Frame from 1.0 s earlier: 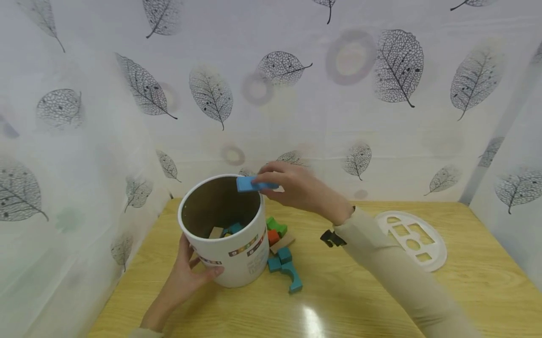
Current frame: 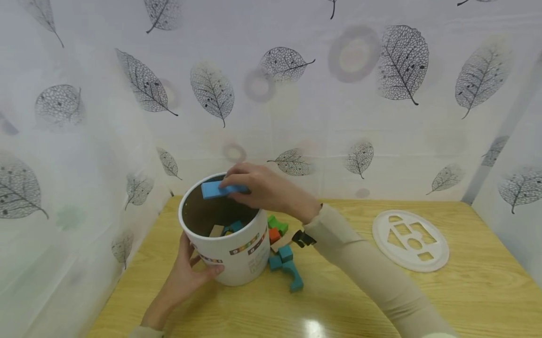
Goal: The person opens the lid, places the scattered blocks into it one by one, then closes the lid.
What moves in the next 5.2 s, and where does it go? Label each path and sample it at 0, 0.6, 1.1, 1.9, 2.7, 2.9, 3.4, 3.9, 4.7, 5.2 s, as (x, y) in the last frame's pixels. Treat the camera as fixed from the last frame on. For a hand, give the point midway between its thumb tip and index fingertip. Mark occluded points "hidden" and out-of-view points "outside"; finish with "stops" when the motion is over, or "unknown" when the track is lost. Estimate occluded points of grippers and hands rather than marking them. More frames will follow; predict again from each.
teal arch block: (295, 275) (295, 275) (295, 275) (295, 275) (303, 280) (302, 275) (301, 277) (302, 273) (305, 239) (293, 204)
right hand: (225, 194) (226, 191) (254, 191) (297, 274) (303, 284) (302, 278) (296, 283) (301, 273) (303, 239) (290, 207)

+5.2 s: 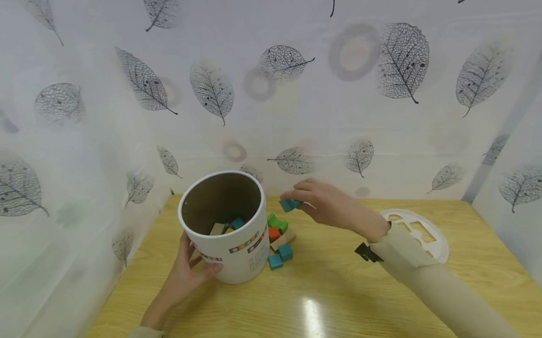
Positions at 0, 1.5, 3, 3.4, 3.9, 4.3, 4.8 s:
teal arch block: (292, 203) (221, 199) (235, 223) stops
right hand: (290, 206) (217, 199) (279, 214) (285, 250) (287, 260) (289, 260) (292, 263)

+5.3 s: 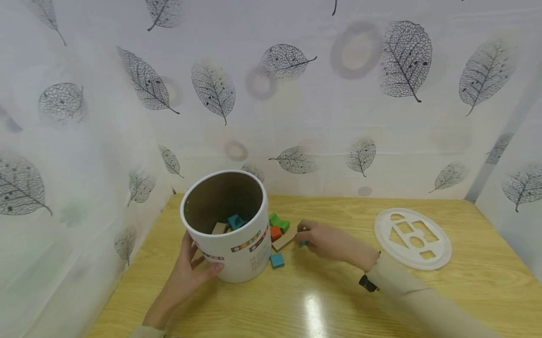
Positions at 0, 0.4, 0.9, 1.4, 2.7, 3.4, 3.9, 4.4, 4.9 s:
teal cube block: (303, 240) (308, 205) (307, 191) (278, 173) (219, 190) (232, 218) stops
green arch block: (279, 223) (279, 223) (279, 223) (279, 223) (279, 223) (279, 223) (279, 223) (280, 222) (305, 225)
right hand: (302, 246) (308, 214) (309, 200) (279, 182) (222, 196) (231, 185) (283, 192) (285, 232) (311, 233)

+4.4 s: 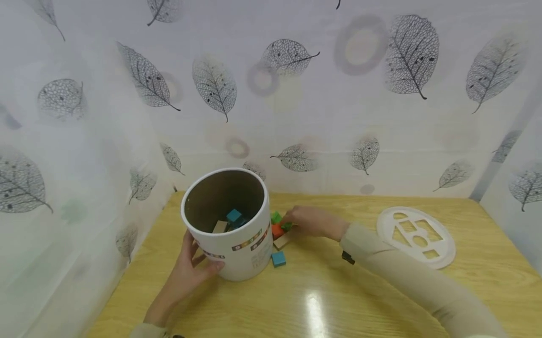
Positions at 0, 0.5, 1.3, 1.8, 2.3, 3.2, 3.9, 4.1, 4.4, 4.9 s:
green arch block: (281, 221) (307, 224) (314, 221) (315, 205) (300, 180) (231, 187) (223, 191) (224, 190) (224, 200) hidden
right hand: (287, 231) (312, 232) (320, 228) (321, 212) (309, 190) (242, 193) (234, 199) (234, 198) (232, 196) (268, 183)

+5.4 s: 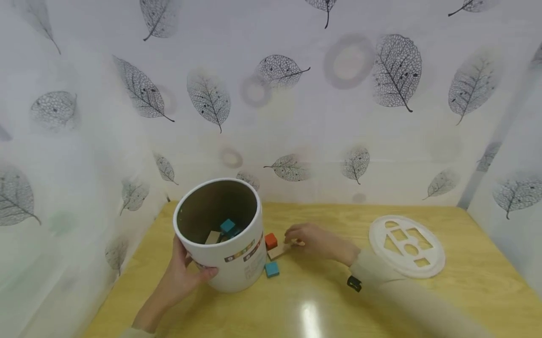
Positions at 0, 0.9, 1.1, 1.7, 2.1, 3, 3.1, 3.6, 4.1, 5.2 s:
natural wood plank block: (280, 249) (291, 260) (291, 261) (296, 257) (298, 227) (279, 188) (276, 188) (241, 193) (213, 200) (217, 235)
right hand: (288, 247) (289, 264) (289, 265) (295, 259) (299, 232) (278, 194) (276, 194) (243, 199) (215, 204) (220, 201)

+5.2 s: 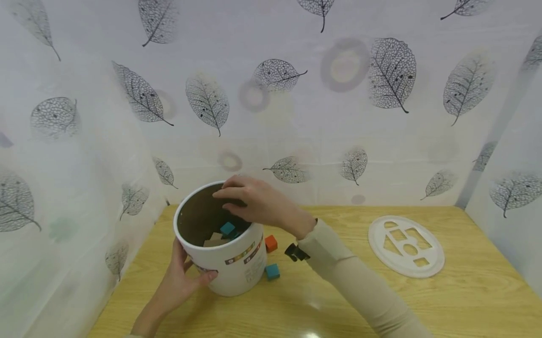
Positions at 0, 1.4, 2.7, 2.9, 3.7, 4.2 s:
red-orange cube block: (271, 243) (275, 244) (286, 238) (287, 228) (281, 186) (253, 184)
right hand: (219, 203) (282, 250) (282, 246) (283, 233) (277, 193) (250, 192)

